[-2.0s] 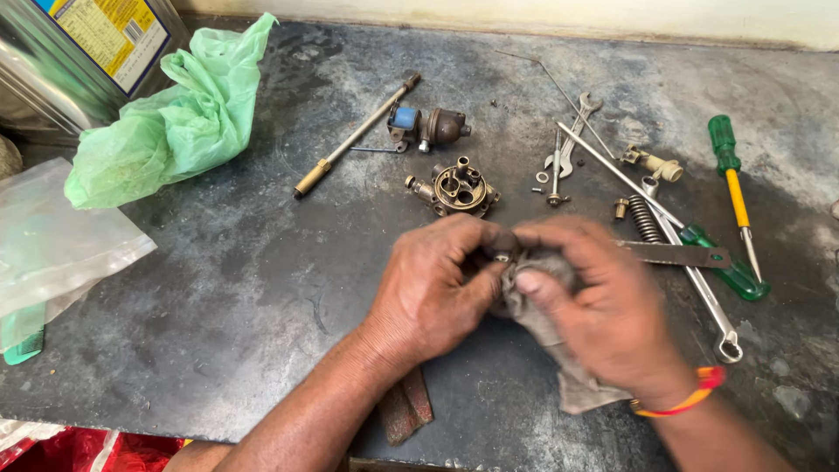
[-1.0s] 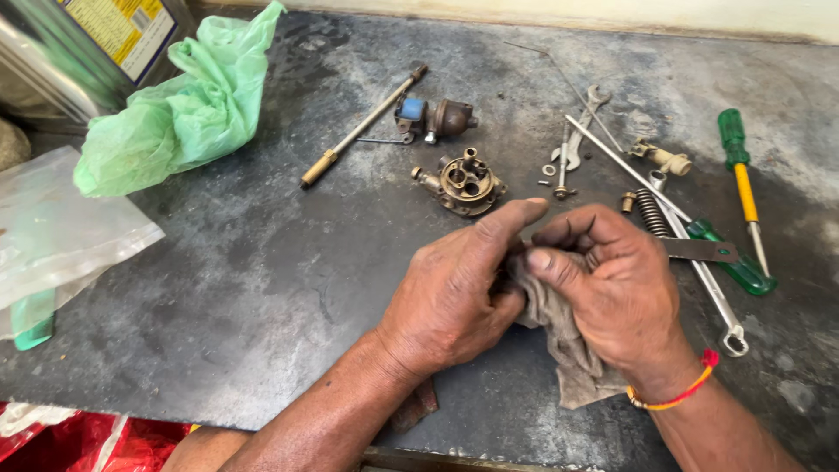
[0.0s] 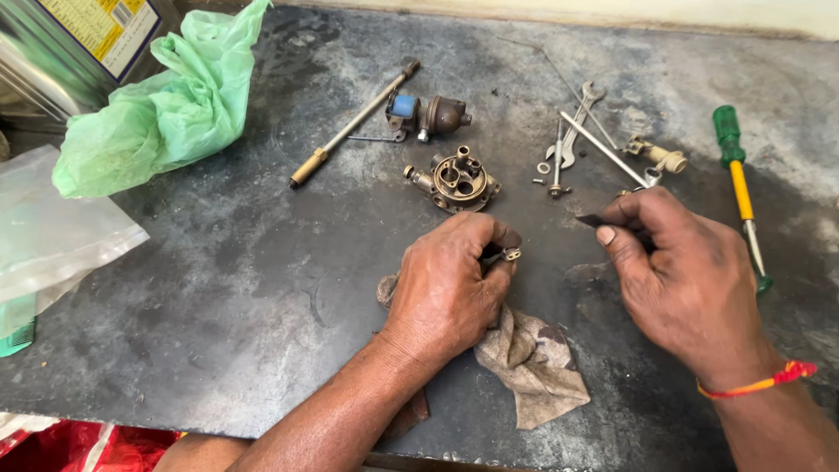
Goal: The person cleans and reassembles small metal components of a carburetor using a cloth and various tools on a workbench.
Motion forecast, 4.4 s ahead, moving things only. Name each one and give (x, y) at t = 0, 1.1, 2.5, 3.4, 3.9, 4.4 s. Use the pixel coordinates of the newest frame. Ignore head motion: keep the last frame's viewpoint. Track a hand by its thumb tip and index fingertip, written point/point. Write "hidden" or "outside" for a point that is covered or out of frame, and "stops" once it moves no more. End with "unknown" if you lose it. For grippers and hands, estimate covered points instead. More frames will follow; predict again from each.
small brass carburetor insert: (510, 254) (515, 254) (498, 231) (508, 239) (514, 244) (518, 238)
flat steel blade: (596, 222) (529, 255) (667, 268) stops
folded reddish sandpaper: (409, 413) (409, 413) hidden (511, 228) (520, 236) (527, 229)
left hand: (509, 260)/(505, 247) (506, 264)/(499, 258) (505, 245)/(481, 237) (510, 250)/(502, 249) stops
right hand: (599, 235)/(606, 219) (541, 270)/(537, 239) outside/(390, 410) (534, 274)/(518, 234) (533, 268)/(518, 222) (540, 259)/(525, 213)

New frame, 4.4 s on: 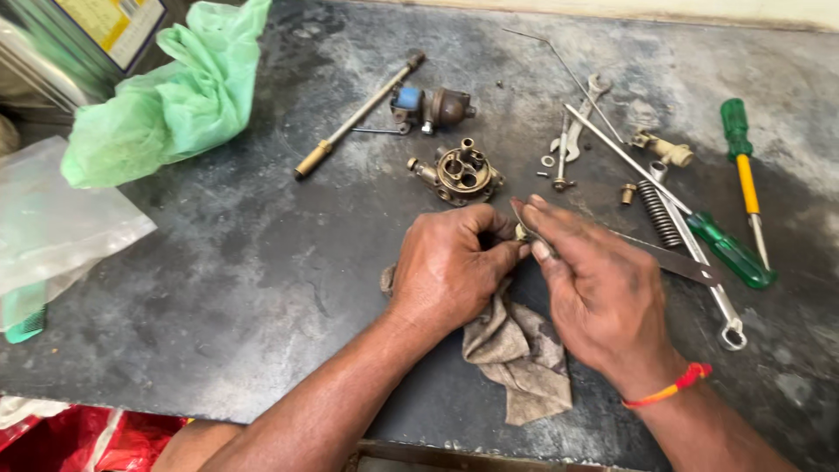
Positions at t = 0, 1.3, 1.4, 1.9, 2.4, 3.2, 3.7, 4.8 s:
small brass carburetor insert: (519, 233) (527, 235) hidden hidden hidden (527, 263) (533, 254) (537, 245)
folded reddish sandpaper: (527, 223) (559, 204) (519, 212) (507, 223) (525, 240) (545, 238) (555, 223) (532, 214)
left hand: (516, 249)/(503, 244) (528, 251)/(522, 230) (522, 251)/(523, 223) (522, 248)/(516, 229) (522, 259)/(519, 240) outside outside (541, 259)/(531, 257)
right hand: (540, 253)/(526, 208) (581, 233)/(572, 194) (556, 266)/(527, 232) (545, 276)/(520, 237) (528, 259)/(526, 227) (543, 244)/(542, 225) (553, 236)/(551, 214) (572, 243)/(547, 218)

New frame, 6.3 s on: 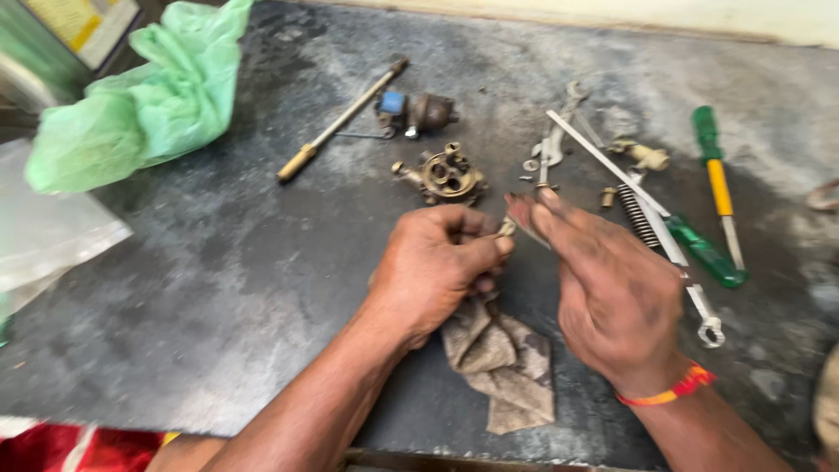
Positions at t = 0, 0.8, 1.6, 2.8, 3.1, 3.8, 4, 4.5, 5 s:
grey-brown cloth rag: (489, 351) (489, 351) (489, 351) (489, 351) (489, 351) (489, 351) (489, 351) (489, 351) (513, 306)
small brass carburetor insert: (505, 229) (514, 237) (504, 225) (517, 244) (524, 250) (512, 244) (514, 244) (512, 219) (473, 211)
folded reddish sandpaper: (524, 216) (541, 205) (560, 227) (555, 226) (563, 227) (522, 230) (548, 218) hidden hidden
left hand: (511, 243)/(508, 242) (515, 253)/(510, 249) (501, 237)/(503, 232) (530, 268)/(516, 251) (529, 265)/(519, 258) (513, 247)/(504, 245) (511, 251)/(505, 245) (505, 233)/(497, 222) (469, 226)/(463, 208)
right hand: (567, 247)/(541, 208) (582, 237)/(556, 195) (562, 236)/(558, 214) (575, 226)/(561, 204) (554, 239)/(557, 214) (563, 254)/(528, 221) (586, 233)/(565, 197) (565, 245)/(553, 196) (534, 248)/(536, 234)

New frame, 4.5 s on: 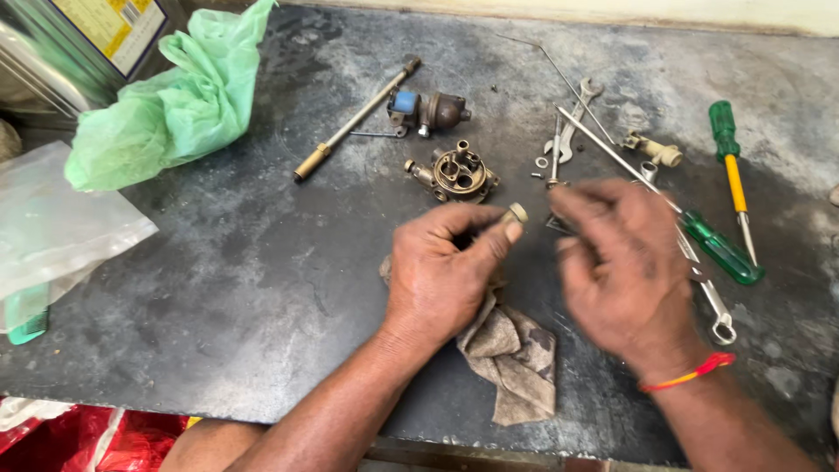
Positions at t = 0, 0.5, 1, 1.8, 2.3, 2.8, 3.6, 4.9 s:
grey-brown cloth rag: (501, 341) (514, 297) (538, 291) (544, 282) (554, 262) (539, 304) (551, 292) (568, 281)
small brass carburetor insert: (514, 215) (475, 208) hidden hidden (552, 263) (525, 258) (519, 257) (514, 221)
left hand: (507, 230)/(500, 218) (472, 222)/(465, 205) (527, 285)/(534, 263) (522, 259)/(523, 244) (547, 277)/(551, 261) (527, 268)/(532, 249) (500, 262)/(502, 254) (488, 225)/(480, 224)
right hand: (567, 240)/(555, 193) (537, 244)/(538, 230) (563, 235)/(562, 225) (541, 253)/(533, 225) (577, 206)/(569, 199) (541, 236)/(538, 219) (560, 240)/(553, 215) (600, 213)/(602, 197)

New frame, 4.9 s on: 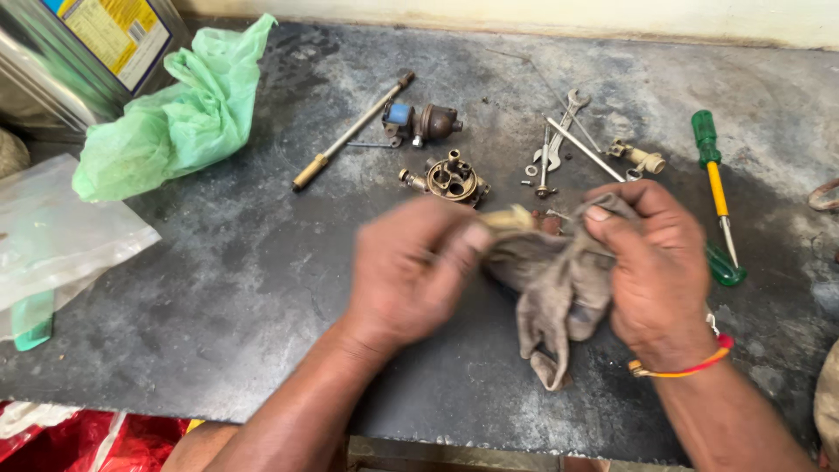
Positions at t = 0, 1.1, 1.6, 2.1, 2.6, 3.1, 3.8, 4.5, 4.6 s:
grey-brown cloth rag: (557, 278) (523, 279) (527, 344) stops
small brass carburetor insert: (505, 220) (380, 126) (426, 151) (427, 188) (409, 211) hidden hidden (425, 234) (426, 236)
round brass carburetor body: (452, 182) (452, 182) (448, 189) (438, 224) (437, 245) stops
left hand: (479, 224)/(473, 224) (354, 141)/(376, 155) (403, 158)/(419, 175) (407, 181)/(420, 208) (381, 205)/(365, 219) (423, 245)/(404, 233) (441, 240)/(415, 231) (421, 251)/(420, 220) (421, 250)/(416, 222)
right hand: (588, 214)/(590, 199) (496, 326)/(496, 315) (471, 239)/(503, 155) (476, 285)/(482, 210) (480, 283)/(487, 225) (479, 279)/(488, 223) stops

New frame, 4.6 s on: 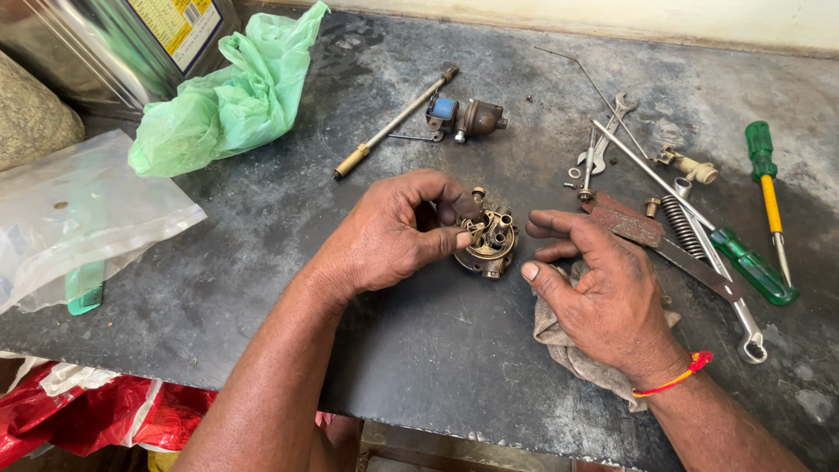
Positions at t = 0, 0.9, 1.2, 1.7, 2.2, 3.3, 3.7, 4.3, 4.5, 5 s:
left hand: (467, 243)/(463, 215) (480, 233)/(448, 219) (507, 236)/(454, 223) (494, 234)/(459, 220) (491, 239)/(456, 219) (471, 269)/(462, 211) (455, 268)/(464, 202) stops
right hand: (527, 273)/(537, 219) (526, 274)/(536, 220) (526, 273)/(534, 218) (526, 274)/(535, 219) (526, 274)/(534, 219) (510, 284)/(522, 228) (514, 275)/(532, 216) (721, 257)/(726, 243) (719, 257)/(722, 237) (721, 260)/(737, 229)

